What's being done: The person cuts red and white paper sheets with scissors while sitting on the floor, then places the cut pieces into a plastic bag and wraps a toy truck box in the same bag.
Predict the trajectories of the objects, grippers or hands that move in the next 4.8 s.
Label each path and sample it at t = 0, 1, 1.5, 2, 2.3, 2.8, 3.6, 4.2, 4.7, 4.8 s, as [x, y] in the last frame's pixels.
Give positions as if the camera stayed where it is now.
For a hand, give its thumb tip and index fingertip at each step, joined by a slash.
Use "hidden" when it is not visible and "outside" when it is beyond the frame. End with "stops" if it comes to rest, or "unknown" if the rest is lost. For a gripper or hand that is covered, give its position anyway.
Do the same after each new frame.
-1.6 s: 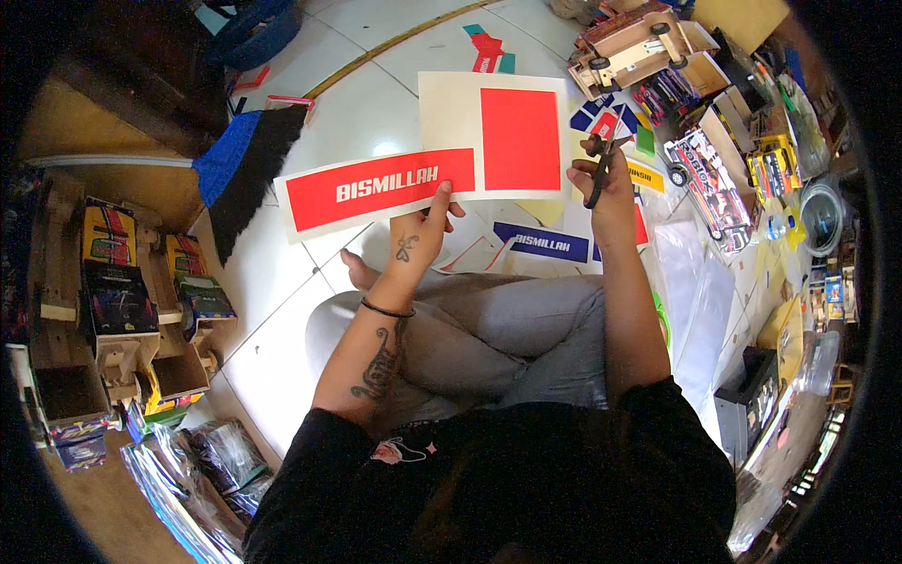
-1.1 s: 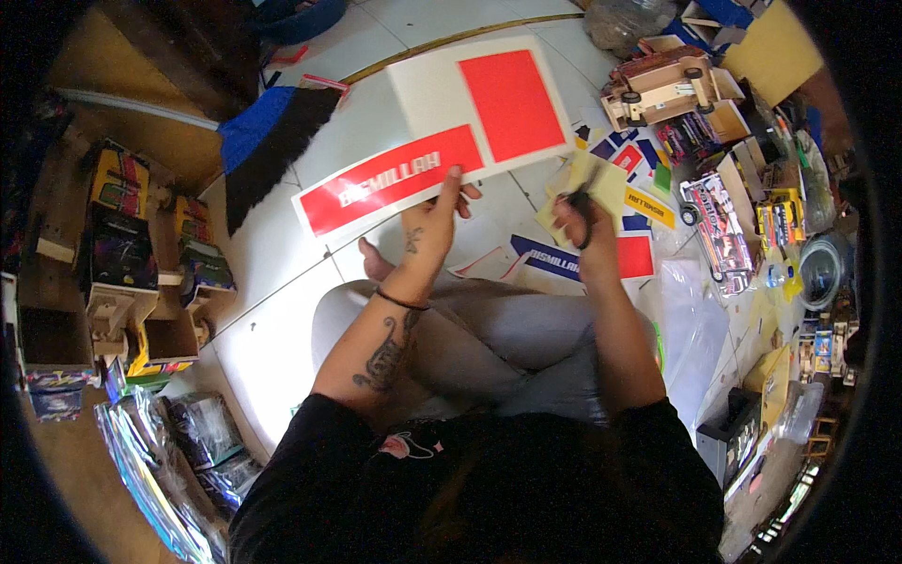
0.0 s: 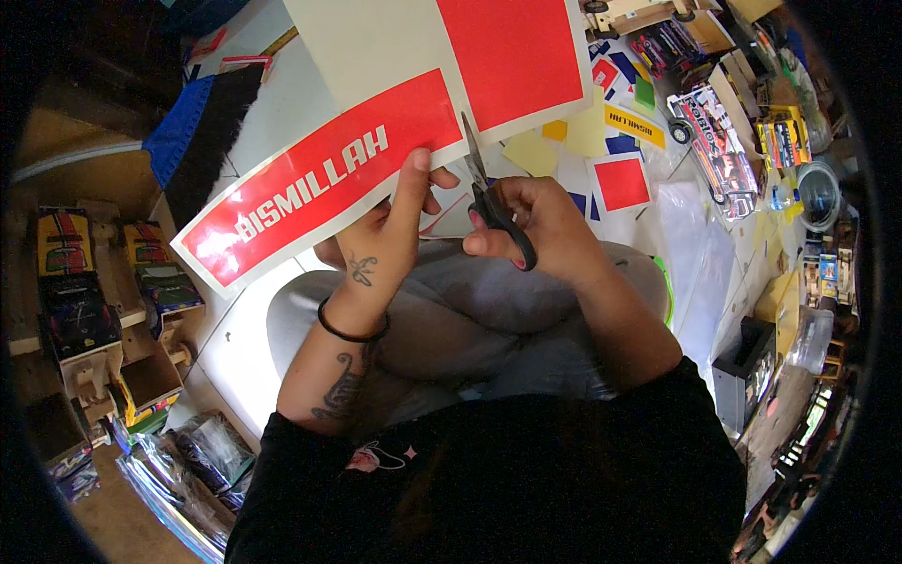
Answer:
red BISMILLAH sticker strip: [318, 183] [317, 183] [322, 182] [328, 185] [333, 186] [342, 187] [358, 186] [369, 191] stops
white sheet with red rectangle: [458, 42] [452, 43] [458, 45] [464, 48] [466, 50] [473, 54] [482, 63] [489, 69] stops
black-handled scissors: [485, 189] [482, 188] [485, 184] [486, 180] [488, 179] [491, 178] [502, 178] [513, 183] stops
left hand: [421, 152]/[426, 155] [419, 150]/[424, 150] [427, 153]/[431, 155] [434, 155]/[441, 165] [441, 157]/[448, 169] [446, 167]/[452, 181] [457, 174]/[461, 183] [470, 184]/[478, 196] [468, 184]/[474, 198] [465, 181]/[473, 202]
right hand: [461, 251]/[481, 222] [459, 250]/[490, 228] [456, 244]/[493, 234] [456, 242]/[492, 230] [456, 237]/[494, 224] [459, 231]/[496, 219] [473, 221]/[482, 196] [481, 214]/[489, 200] [480, 215]/[497, 210] [478, 216]/[498, 213]

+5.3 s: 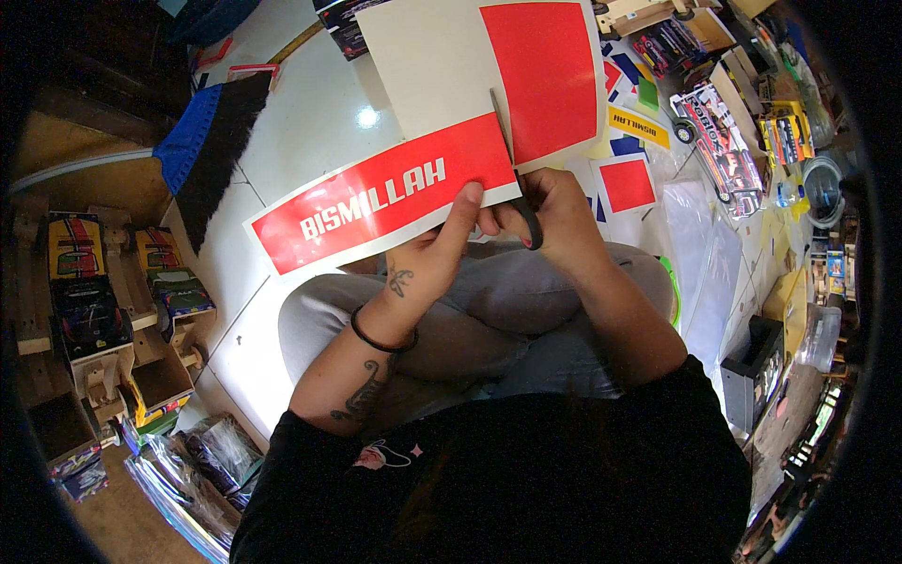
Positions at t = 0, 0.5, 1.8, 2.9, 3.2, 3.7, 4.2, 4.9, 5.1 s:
red BISMILLAH sticker strip: [378, 197] [381, 198] [314, 106] [354, 92] [354, 89] [357, 91] [356, 93] [363, 96] [363, 97]
white sheet with red rectangle: [496, 82] [498, 84] [452, 140] [480, 154] [479, 154] [483, 155] stops
black-handled scissors: [519, 186] [522, 187] [554, 160] [479, 204] [480, 203] stops
left hand: [472, 183]/[481, 205] [475, 184]/[485, 201] [380, 131]/[377, 134] [417, 149]/[407, 138] [417, 147]/[408, 136] [422, 148]/[411, 138] stops
right hand: [486, 212]/[501, 210] [491, 212]/[494, 205] [524, 156]/[561, 117] [468, 257]/[488, 234] [467, 256]/[488, 235] [468, 253]/[489, 234] [468, 253]/[488, 234] [464, 248]/[492, 233] [463, 249]/[496, 234]

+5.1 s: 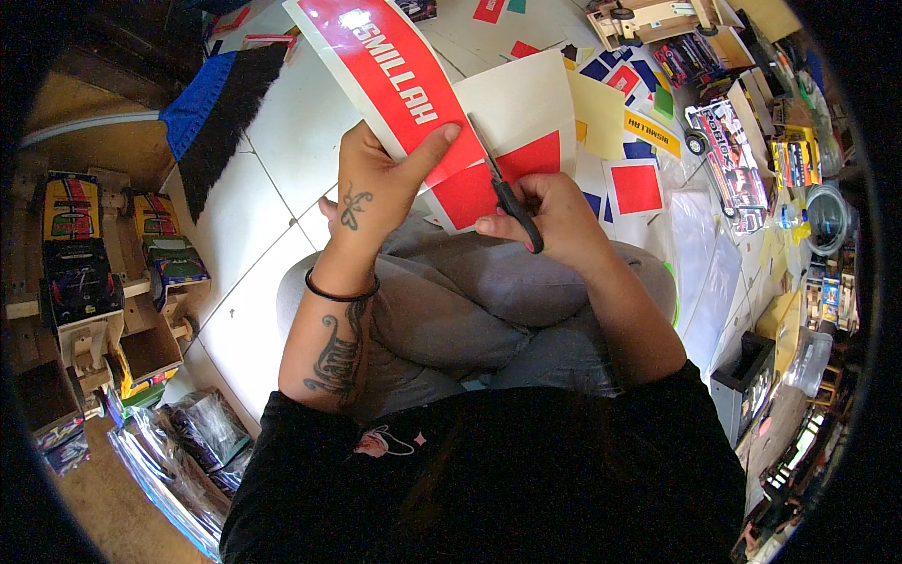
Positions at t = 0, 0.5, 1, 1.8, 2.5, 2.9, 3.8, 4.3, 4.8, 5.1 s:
red BISMILLAH sticker strip: [393, 68] [403, 74] [417, 79] [437, 89] [419, 81] [461, 121] [698, 117] [710, 116] stops
white sheet with red rectangle: [513, 138] [516, 140] [517, 145] [474, 186] [442, 217] [442, 217] [488, 177] [476, 174] [499, 167] [574, 118]
black-handled scissors: [499, 182] [503, 179] [507, 177] [521, 185] [555, 135] [541, 129] [737, 149] [755, 152] stops
left hand: [452, 130]/[442, 119] [463, 138]/[453, 122] [473, 144]/[451, 115] [492, 162]/[467, 128] [473, 146]/[452, 123] [468, 175]/[455, 166] [474, 204]/[439, 146] [458, 193]/[423, 149] [459, 153]/[445, 136] [527, 117]/[518, 110]
right hand: [478, 233]/[510, 222] [478, 229]/[513, 218] [479, 224]/[514, 213] [484, 217]/[513, 211] [515, 167]/[531, 165] [513, 141]/[508, 133] [680, 117]/[688, 117] [688, 115]/[696, 112] [687, 116]/[695, 112] [695, 120]/[699, 118]

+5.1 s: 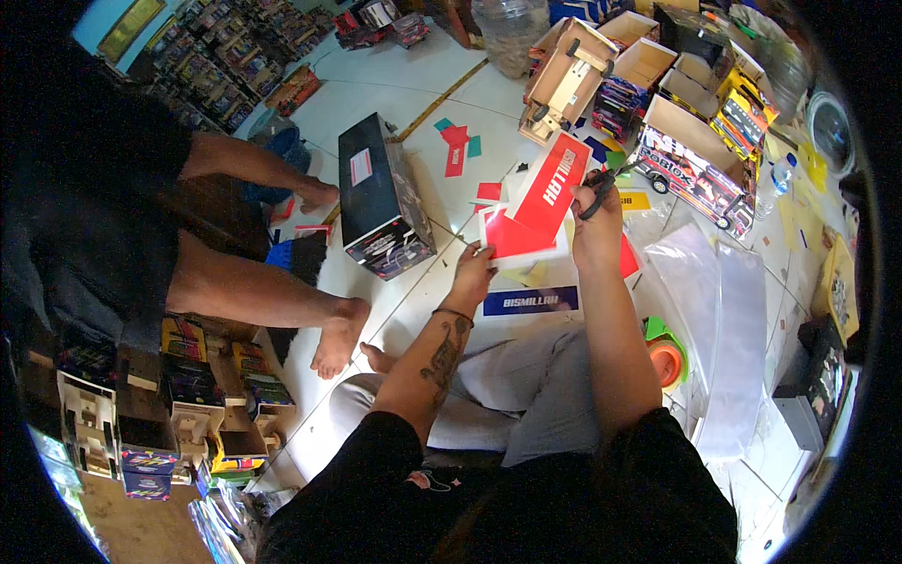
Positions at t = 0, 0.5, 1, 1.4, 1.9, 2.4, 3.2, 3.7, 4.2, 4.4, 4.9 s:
red BISMILLAH sticker strip: [554, 183] [578, 243] [570, 239] stops
white sheet with red rectangle: [523, 233] [530, 251] stops
black-handled scissors: [602, 186] [607, 226] [603, 237] [598, 272] [594, 256] stops
large black toy truck: [381, 197] [381, 197] [381, 197] [381, 197] [375, 197] [384, 214] [378, 216] [329, 238] [331, 242] stops
left hand: [492, 247]/[488, 243] [435, 289]/[429, 274] [393, 279]/[388, 273] [403, 280]/[397, 272] [360, 223]/[337, 225] [377, 249]/[360, 248] [384, 271]/[362, 247] [383, 312]/[375, 299] [375, 303]/[362, 286] [374, 304]/[360, 285] [342, 295]/[326, 286]
right hand: [578, 187]/[591, 178] [601, 236]/[618, 229] [598, 249]/[618, 240] [592, 272]/[607, 257] [475, 221]/[493, 200] [404, 202]/[418, 220] [442, 174]/[428, 181] [390, 175]/[389, 187] [383, 186]/[388, 192] [422, 220]/[433, 211] [575, 282]/[577, 253]

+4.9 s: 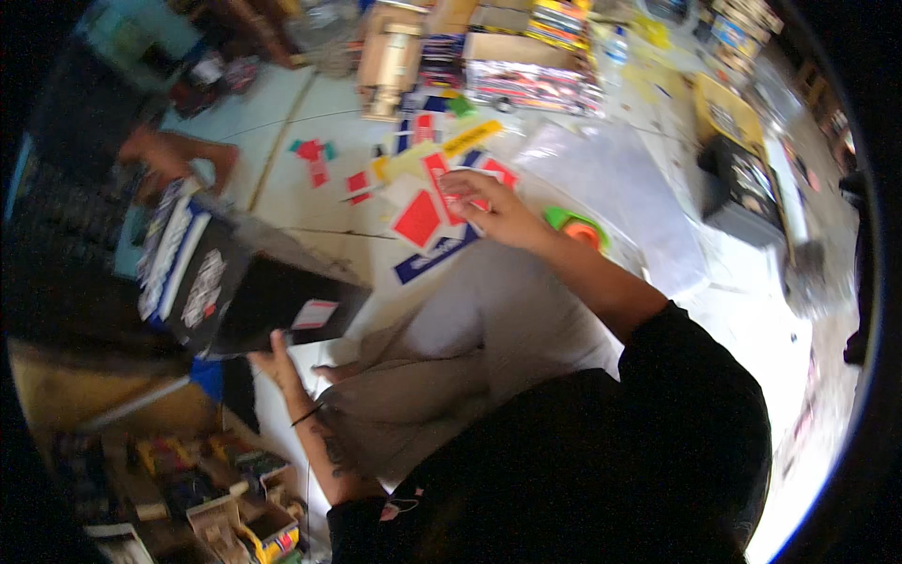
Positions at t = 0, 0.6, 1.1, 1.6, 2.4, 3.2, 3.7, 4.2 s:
large black toy truck: [247, 282] [185, 418] [236, 471] [339, 352] [343, 430] [347, 423] [342, 428] [345, 432]
clear plastic bag: [645, 204] [645, 204] [645, 204] [645, 204] [645, 204] [657, 200] [655, 206] [702, 211]
left hand: [272, 327]/[256, 329] [291, 451]/[269, 436] [376, 533]/[328, 497] [424, 494]/[313, 462] [457, 493]/[414, 480] [478, 468]/[445, 449] [479, 464]/[445, 447] [489, 471]/[463, 449]
right hand: [458, 205]/[449, 183] [247, 359]/[219, 302] [354, 491]/[274, 398] [456, 332]/[408, 318] [609, 235]/[622, 198] [691, 197]/[693, 203] [661, 235]/[664, 227] [745, 149]/[740, 157]

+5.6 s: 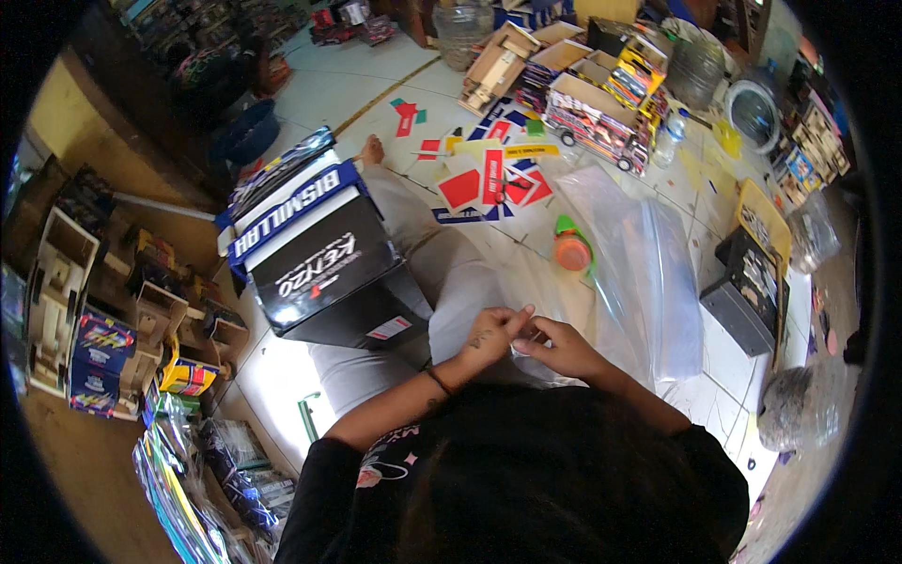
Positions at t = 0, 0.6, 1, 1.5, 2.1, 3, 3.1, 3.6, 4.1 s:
clear plastic bag: [592, 331] [665, 326] [681, 348] [595, 354] [575, 323] [575, 311] [573, 310] [573, 320] [570, 319]
left hand: [531, 311]/[518, 333] [487, 323]/[491, 325] [466, 322]/[470, 326] [489, 330]/[489, 340] [492, 291]/[499, 312] [486, 290]/[496, 305] [507, 313]/[510, 332] [531, 336]/[526, 349] [523, 334]/[519, 351]

